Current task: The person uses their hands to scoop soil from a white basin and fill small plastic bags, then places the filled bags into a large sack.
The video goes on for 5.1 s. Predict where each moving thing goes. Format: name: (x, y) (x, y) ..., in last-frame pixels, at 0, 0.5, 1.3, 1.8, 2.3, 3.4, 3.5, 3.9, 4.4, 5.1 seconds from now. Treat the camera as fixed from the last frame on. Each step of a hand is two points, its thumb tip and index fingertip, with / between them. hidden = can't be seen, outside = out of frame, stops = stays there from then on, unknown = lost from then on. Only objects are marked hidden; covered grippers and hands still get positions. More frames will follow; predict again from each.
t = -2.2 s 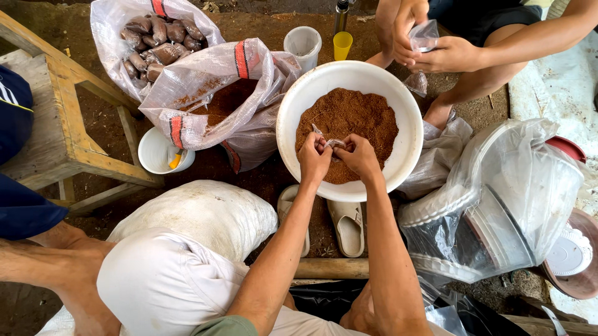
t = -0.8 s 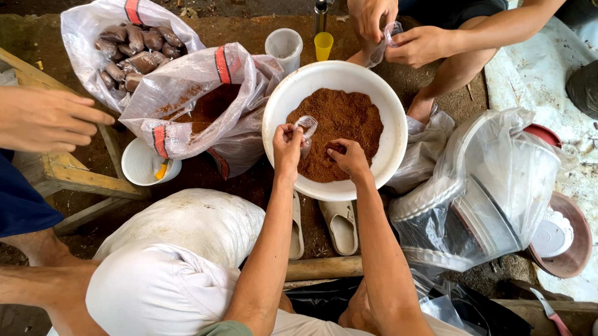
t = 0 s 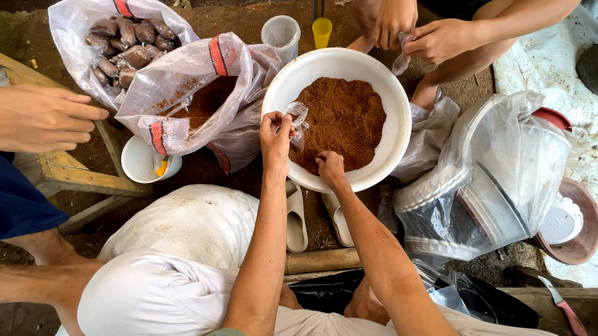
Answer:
small clear plastic bag: (297, 119) (297, 120) (302, 123) (304, 122) (311, 126) (316, 132) (315, 132) (315, 136) stops
left hand: (290, 117)/(287, 117) (289, 117)/(286, 119) (296, 118)/(293, 119) (298, 118)/(294, 119) (304, 123)/(303, 123) (319, 135)/(317, 137) (318, 135)/(317, 136) (315, 134)/(314, 133) (312, 135)/(313, 132) (314, 135)/(318, 133)
right hand: (317, 160)/(318, 156) (320, 159)/(319, 155) (321, 167)/(319, 166) (338, 166)/(324, 159) (307, 171)/(311, 162) (331, 128)/(325, 129) (328, 127)/(324, 125) (331, 125)/(323, 122) (335, 127)/(322, 122) (327, 141)/(329, 138)

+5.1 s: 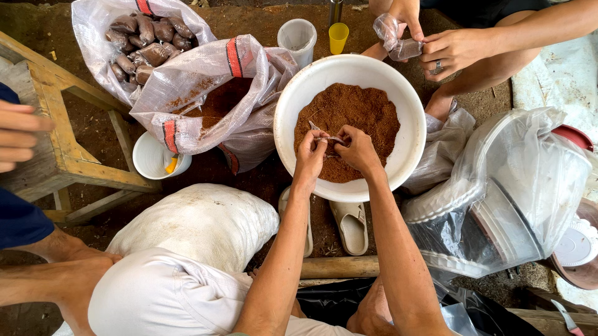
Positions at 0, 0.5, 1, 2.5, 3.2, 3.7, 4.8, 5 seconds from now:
small clear plastic bag: (330, 141) (337, 159) (331, 149) (326, 138) (328, 134) (338, 137) (339, 144) (340, 142)
left hand: (325, 141)/(330, 139) (327, 150)/(324, 152) (326, 159)/(321, 156) (318, 136)/(318, 138) (326, 135)/(325, 133) (333, 137)/(333, 137) stops
right hand: (337, 147)/(340, 144) (339, 152)/(344, 145) (340, 149)/(344, 145) (343, 144)/(341, 145) (338, 130)/(333, 125) (344, 138)/(350, 135) (339, 139)/(350, 135) (345, 134)/(351, 127)

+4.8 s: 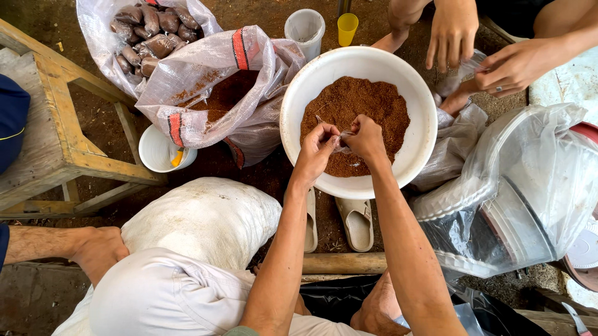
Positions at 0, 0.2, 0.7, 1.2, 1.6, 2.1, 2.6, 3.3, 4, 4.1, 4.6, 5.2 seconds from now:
small clear plastic bag: (342, 141) (342, 138) (331, 141) (339, 146) (342, 149) (344, 149) (343, 144) (326, 140) (320, 136) (321, 137) (329, 147) (328, 149)
left hand: (339, 138)/(340, 136) (337, 138)/(339, 134) (335, 141)/(342, 143) (339, 143)/(334, 143) (338, 143)/(341, 145) (340, 147)/(346, 146) (349, 147)/(349, 146) (314, 129)/(318, 140) (310, 127)/(308, 130) (314, 127)/(309, 128) (324, 130)/(322, 135) (318, 130)/(325, 137)
right hand: (342, 136)/(353, 132) (348, 131)/(354, 124) (334, 142)/(342, 139) (347, 142)/(348, 135) (347, 148)/(348, 134) (347, 144)/(349, 142) (348, 151)/(350, 141) (346, 131)/(346, 131) (327, 163)/(327, 166) (337, 154)/(336, 158) (336, 122)/(333, 136) (336, 144)/(324, 135)

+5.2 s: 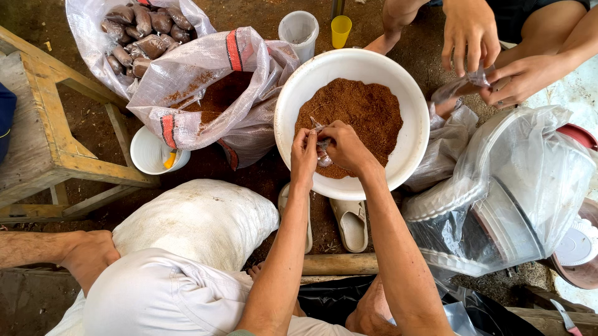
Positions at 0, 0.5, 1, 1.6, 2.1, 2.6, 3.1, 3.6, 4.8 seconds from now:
small clear plastic bag: (323, 151) (324, 145) (318, 138) (331, 135) (328, 146) (335, 152) (334, 131) (345, 114) (344, 142)
left hand: (314, 132)/(320, 139) (308, 132)/(313, 142) (312, 123)/(321, 127) (315, 104)/(318, 118) (316, 113)/(322, 127) (355, 150)/(351, 125) (358, 142)/(337, 119) (353, 139)/(339, 111) (344, 131)/(352, 137)
right hand: (331, 147)/(319, 138) (331, 144)/(327, 137) (323, 140)/(325, 117) (340, 134)/(335, 132) (343, 140)/(341, 138) (326, 121)/(345, 120) (330, 104)/(351, 125) (355, 86)/(377, 111) (344, 99)/(356, 108)

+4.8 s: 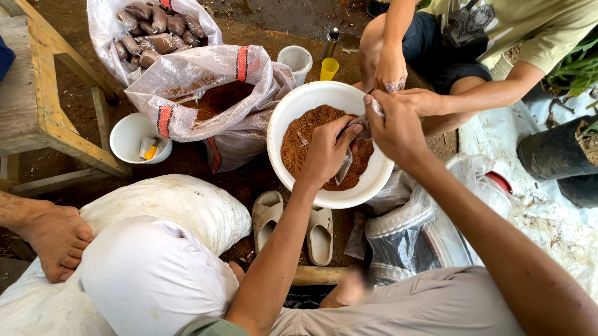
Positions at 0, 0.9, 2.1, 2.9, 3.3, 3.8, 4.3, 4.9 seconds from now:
small clear plastic bag: (358, 135) (368, 111) (358, 133) (358, 138) (356, 137) (360, 136) (361, 140) (361, 144)
left hand: (363, 124)/(364, 133) (349, 126)/(357, 127) (331, 131)/(350, 123) (361, 141)/(368, 159) (360, 140)/(359, 161) (354, 142)/(361, 154) (352, 147)/(359, 162) (364, 151)/(366, 142)
right hand: (366, 101)/(369, 112) (372, 104)/(362, 114) (368, 131)/(361, 145) (366, 123)/(357, 142) (365, 124)/(356, 141) (369, 118)/(358, 130) (381, 109)/(371, 128) (367, 121)/(364, 123)

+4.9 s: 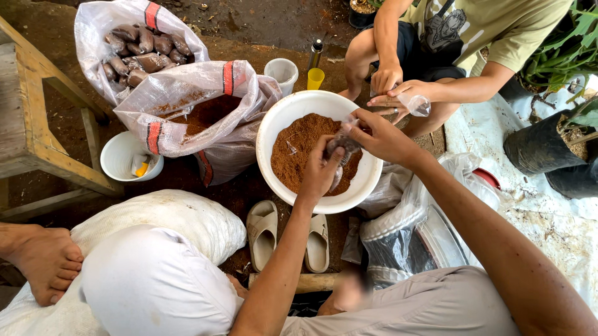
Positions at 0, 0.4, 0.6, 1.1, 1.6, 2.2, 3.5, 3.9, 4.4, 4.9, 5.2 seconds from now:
small clear plastic bag: (343, 147) (339, 140) (339, 139) (339, 141) (336, 149) (337, 154) (339, 160) (313, 150) (339, 158) (332, 140) (329, 135)
left hand: (347, 153)/(348, 145) (342, 147)/(342, 137) (345, 150)/(340, 136) (342, 152)/(339, 139) (340, 125)/(336, 119) (339, 137)/(333, 133) (336, 159)/(324, 152) (332, 153)/(332, 159) (330, 156)/(330, 164) (347, 155)/(343, 161) (348, 155)/(338, 158)
right hand: (347, 124)/(345, 126) (342, 136)/(343, 131) (346, 129)/(347, 132) (350, 136)/(346, 124) (345, 131)/(349, 120) (339, 137)/(345, 141) (344, 154)/(339, 148) (346, 151)/(345, 148) (337, 158)/(338, 155) (350, 142)/(345, 129) (344, 142)/(341, 129)

